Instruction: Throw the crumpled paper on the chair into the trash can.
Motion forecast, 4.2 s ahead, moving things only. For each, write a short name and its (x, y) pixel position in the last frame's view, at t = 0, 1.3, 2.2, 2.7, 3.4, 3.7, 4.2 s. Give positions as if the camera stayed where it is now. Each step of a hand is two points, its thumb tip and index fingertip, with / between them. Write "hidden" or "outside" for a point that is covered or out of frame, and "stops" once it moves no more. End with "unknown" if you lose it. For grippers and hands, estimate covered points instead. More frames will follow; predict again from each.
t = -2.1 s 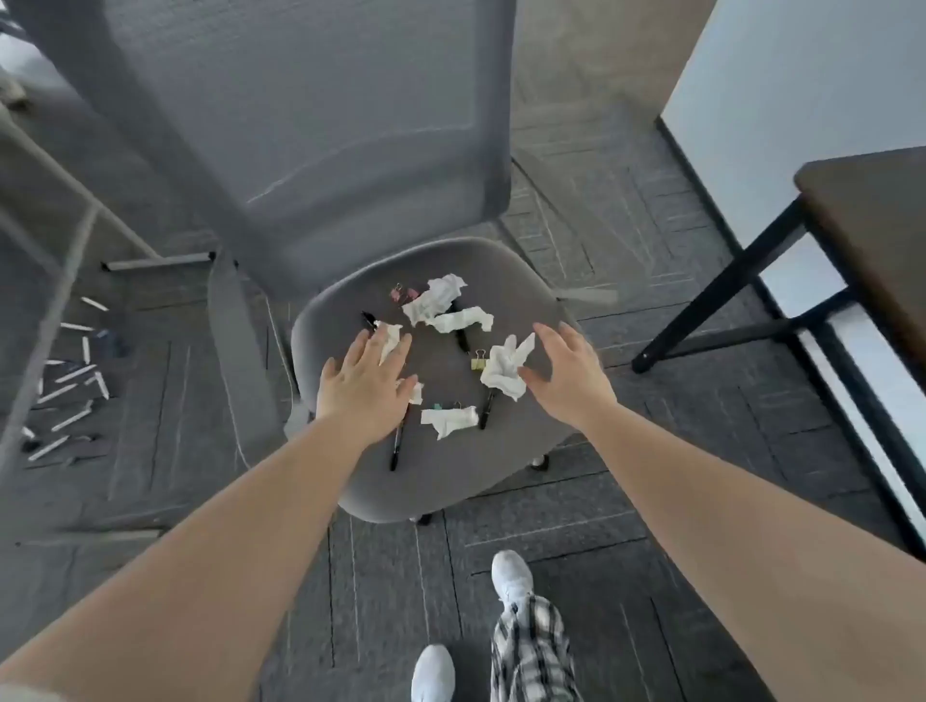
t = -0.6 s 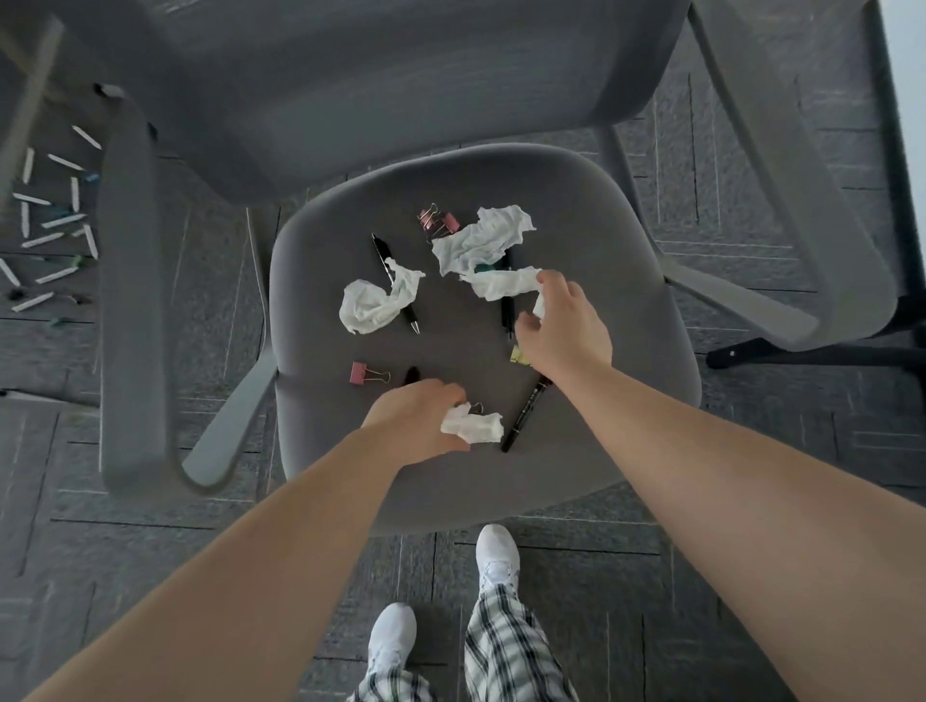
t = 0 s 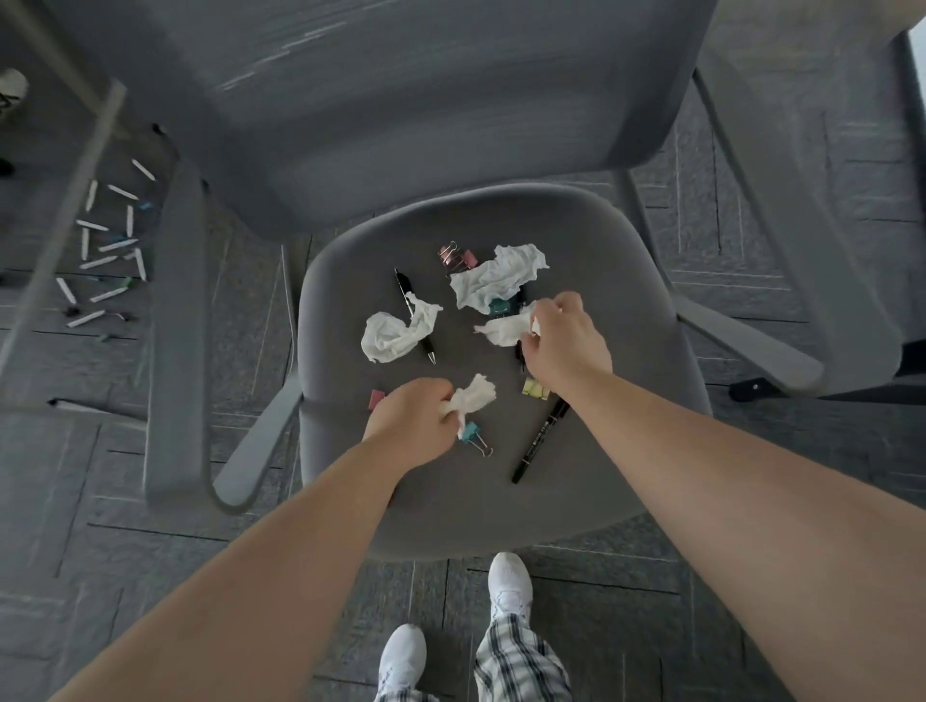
crumpled white paper: (469, 398) (433, 289) (763, 612) outside outside outside outside
crumpled white paper: (498, 276) (504, 268) outside outside outside outside outside
left hand: (447, 408)/(439, 419) (411, 305)/(402, 305) (749, 596)/(746, 578) outside outside outside outside
right hand: (529, 337)/(539, 321) (532, 272)/(532, 257) outside outside outside outside outside

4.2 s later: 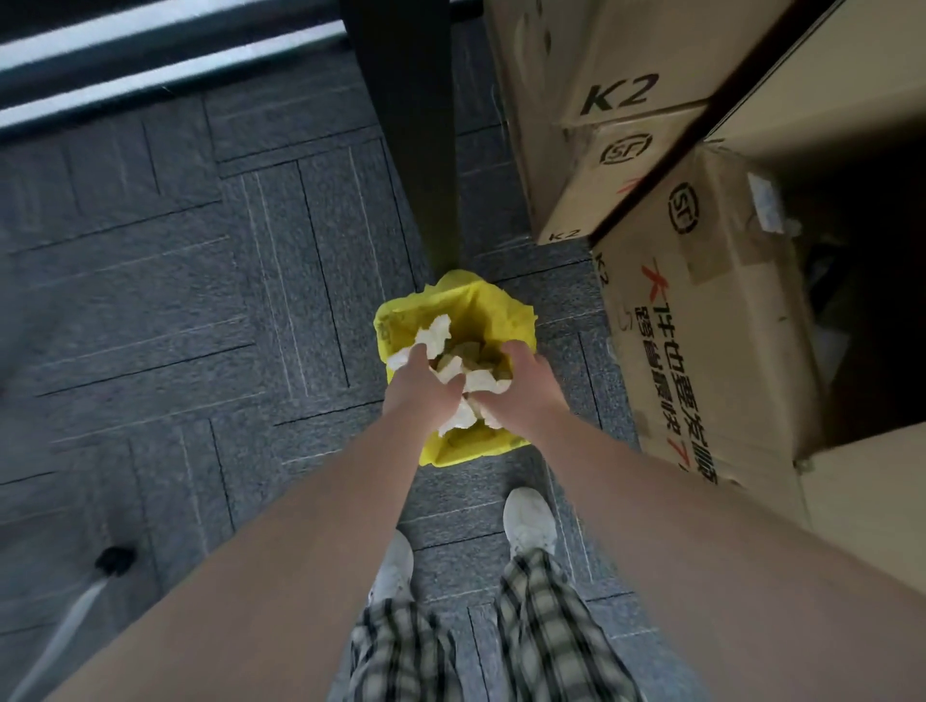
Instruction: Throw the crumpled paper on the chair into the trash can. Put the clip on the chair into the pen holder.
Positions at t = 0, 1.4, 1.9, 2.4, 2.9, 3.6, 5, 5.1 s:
left hand: (464, 371)/(424, 344) outside outside outside outside outside outside outside
right hand: (475, 392)/(502, 344) outside outside outside outside outside outside outside

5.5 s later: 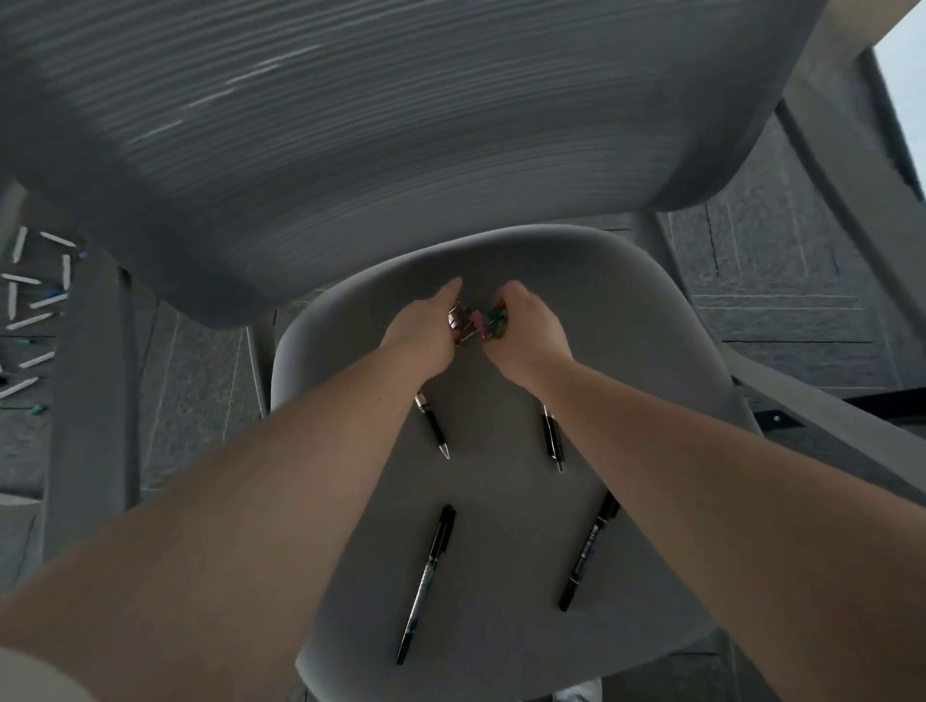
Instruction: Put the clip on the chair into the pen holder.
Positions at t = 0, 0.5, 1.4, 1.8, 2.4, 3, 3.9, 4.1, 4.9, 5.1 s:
teal binder clip: (496, 320) (470, 348) outside hidden hidden hidden hidden hidden hidden hidden
pair of pink binder clips: (466, 321) (455, 351) (897, 223) hidden hidden hidden hidden hidden hidden hidden
left hand: (444, 332)/(454, 278) (430, 350)/(439, 328) (873, 212)/(883, 208) unknown
right hand: (487, 326)/(497, 310) (471, 352)/(476, 330) outside unknown

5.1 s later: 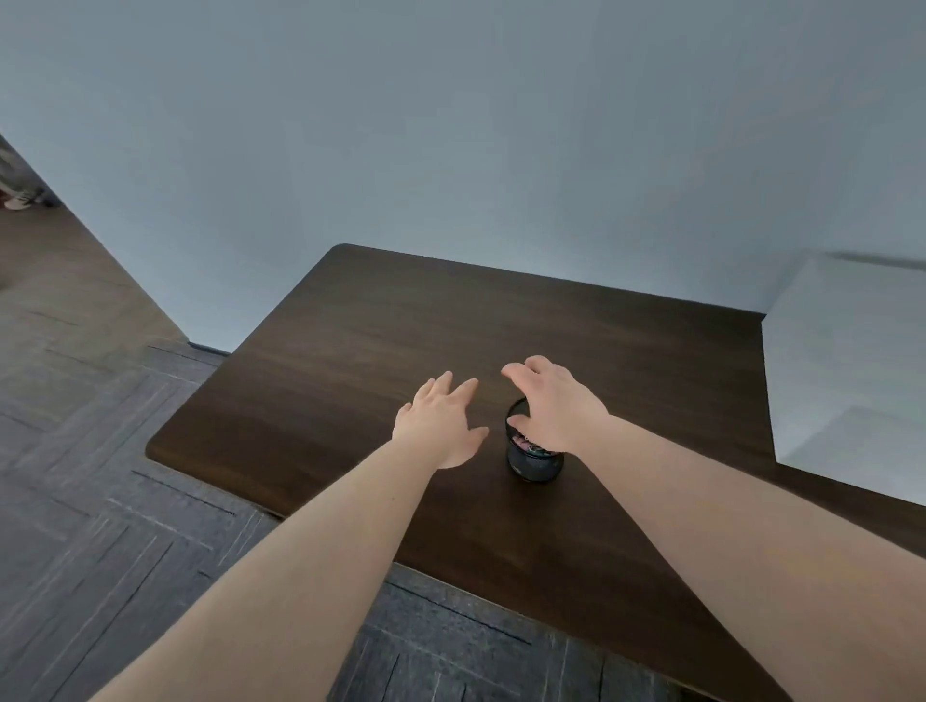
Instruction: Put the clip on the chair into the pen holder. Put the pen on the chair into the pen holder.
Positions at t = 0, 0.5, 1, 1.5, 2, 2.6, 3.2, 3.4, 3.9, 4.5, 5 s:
black capped pen: hidden hidden hidden hidden outside outside outside outside outside outside (502, 389)
black capped pen: outside outside outside outside outside outside outside outside outside (183, 341) (584, 319)
black click pen: outside outside outside outside outside outside outside outside outside outside (499, 284)
black click pen: outside outside outside outside outside outside outside outside outside (165, 341) (574, 295)
left hand: (485, 423)/(473, 372) (234, 558)/(203, 502) outside outside outside outside outside outside outside (35, 355)/(31, 409) (529, 288)/(520, 319)
right hand: (511, 415)/(507, 369) (282, 528)/(262, 472) outside outside outside outside outside outside outside (200, 379)/(171, 383) (570, 341)/(559, 329)

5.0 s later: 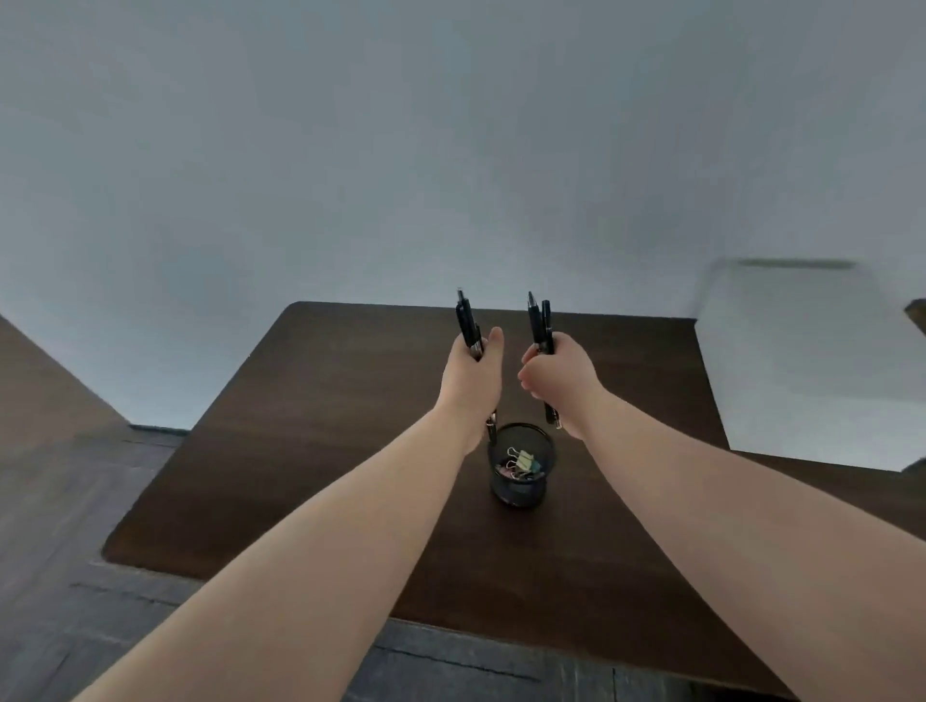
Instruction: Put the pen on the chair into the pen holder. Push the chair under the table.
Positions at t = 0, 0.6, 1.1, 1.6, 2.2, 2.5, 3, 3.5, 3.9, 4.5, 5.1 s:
black capped pen: (548, 347) (558, 383) (543, 392) hidden hidden hidden hidden hidden hidden hidden hidden
black click pen: (470, 327) (508, 374) (502, 401) hidden hidden hidden hidden hidden hidden hidden hidden
black click pen: (537, 327) (549, 372) hidden hidden hidden hidden hidden hidden hidden hidden hidden
left hand: (497, 327)/(494, 355) (528, 376)/(524, 391) (515, 392)/(510, 409) (514, 401)/(496, 378) (375, 463)/(340, 420) outside/(162, 640) unknown
right hand: (540, 370)/(528, 360) (534, 408)/(532, 400) (528, 411)/(527, 402) (523, 398)/(537, 371) (421, 442)/(442, 383) (288, 694)/(327, 565) unknown

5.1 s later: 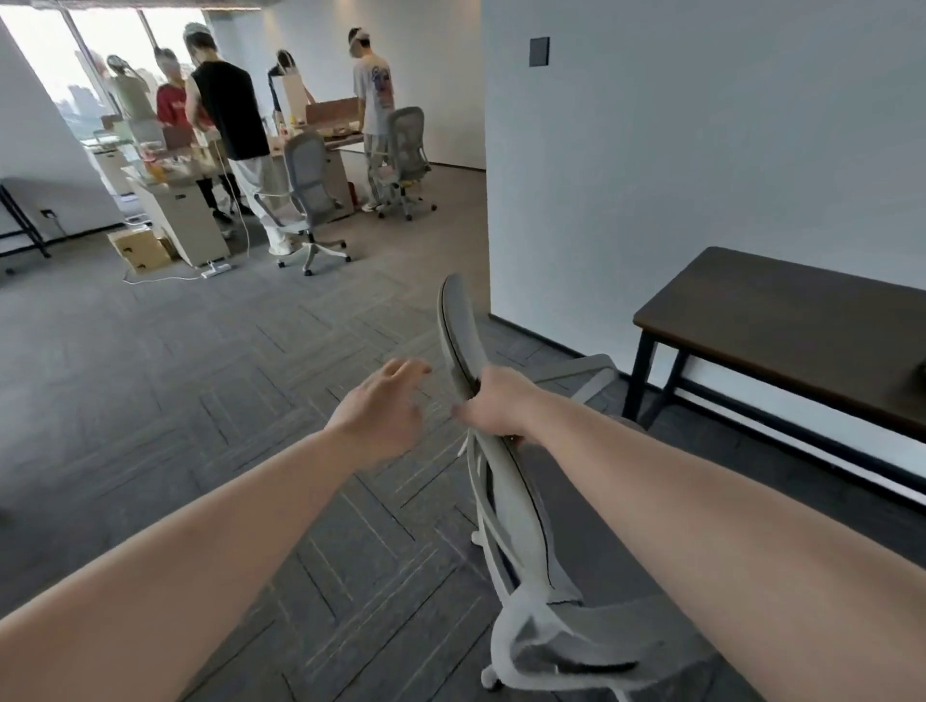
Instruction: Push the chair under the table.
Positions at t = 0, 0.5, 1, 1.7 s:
gray mesh office chair: (564, 536) (586, 526) (649, 530) (787, 560)
left hand: (419, 401)/(432, 357) (531, 431)/(519, 386) (694, 448)/(671, 409) outside/(924, 423)
right hand: (442, 406)/(472, 393) (703, 494)/(697, 481) (886, 525)/(881, 486) outside

